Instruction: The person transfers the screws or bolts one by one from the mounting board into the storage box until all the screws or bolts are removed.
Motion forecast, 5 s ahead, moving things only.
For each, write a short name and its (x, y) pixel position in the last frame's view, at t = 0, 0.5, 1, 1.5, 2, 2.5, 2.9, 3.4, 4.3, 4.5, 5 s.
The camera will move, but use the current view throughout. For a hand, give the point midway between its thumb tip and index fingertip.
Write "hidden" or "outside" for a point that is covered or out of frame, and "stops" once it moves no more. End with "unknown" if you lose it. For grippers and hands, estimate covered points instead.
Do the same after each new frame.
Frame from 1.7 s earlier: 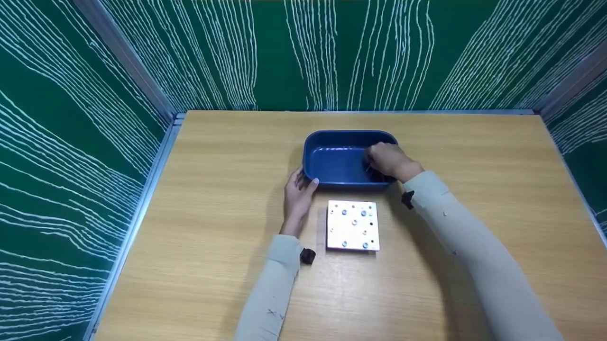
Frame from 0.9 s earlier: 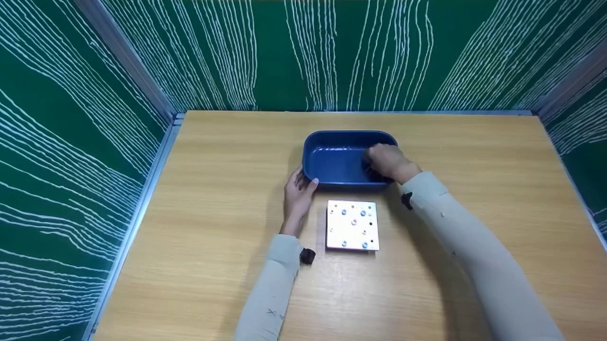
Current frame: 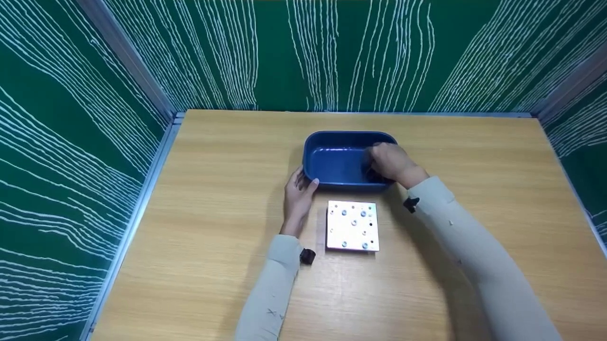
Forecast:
right hand: (382, 158) (377, 158) (374, 163) (370, 171) (361, 182) (353, 195) (349, 204) (344, 208) stops

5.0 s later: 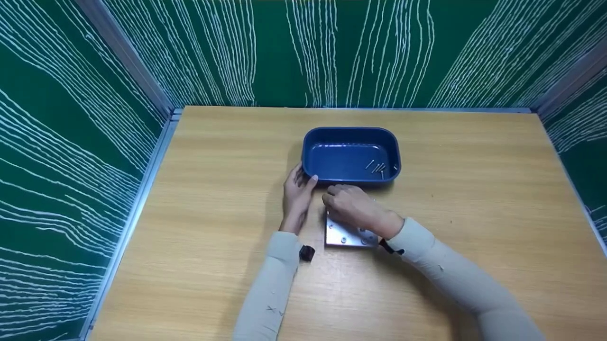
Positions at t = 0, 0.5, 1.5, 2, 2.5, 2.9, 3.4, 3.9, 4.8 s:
small silver screw: (330, 207) (330, 204) (353, 179) (359, 173) (361, 169) (363, 166) (365, 165) (366, 166) (363, 162)
right hand: (340, 203) (344, 200) (362, 176) (367, 169) (371, 166) (373, 162) stops

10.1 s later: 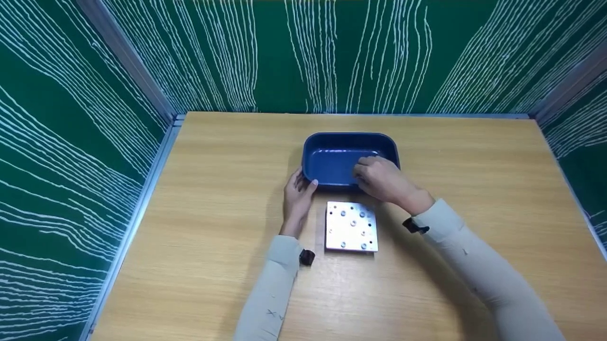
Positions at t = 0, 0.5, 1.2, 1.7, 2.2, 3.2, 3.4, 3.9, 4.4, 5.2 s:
right hand: (365, 175) (363, 182) (356, 194) (354, 202) (350, 210) (345, 228) stops

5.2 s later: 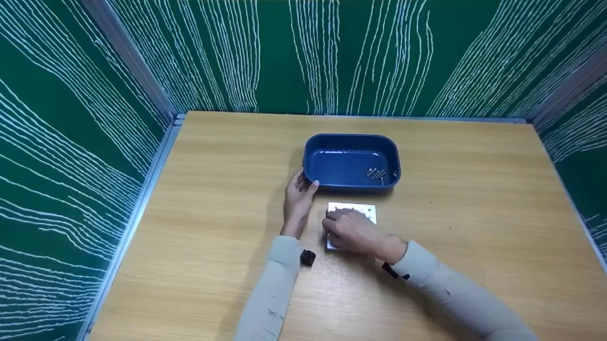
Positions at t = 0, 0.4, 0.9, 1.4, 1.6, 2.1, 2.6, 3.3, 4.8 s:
small silver screw: (330, 231) (330, 231) (330, 231) (329, 232) (329, 231) (330, 231) (332, 229) (337, 221) (361, 187)
right hand: (342, 229) (340, 228) (340, 229) (339, 228) (340, 228) (341, 227) (343, 225) (348, 218) (369, 185)

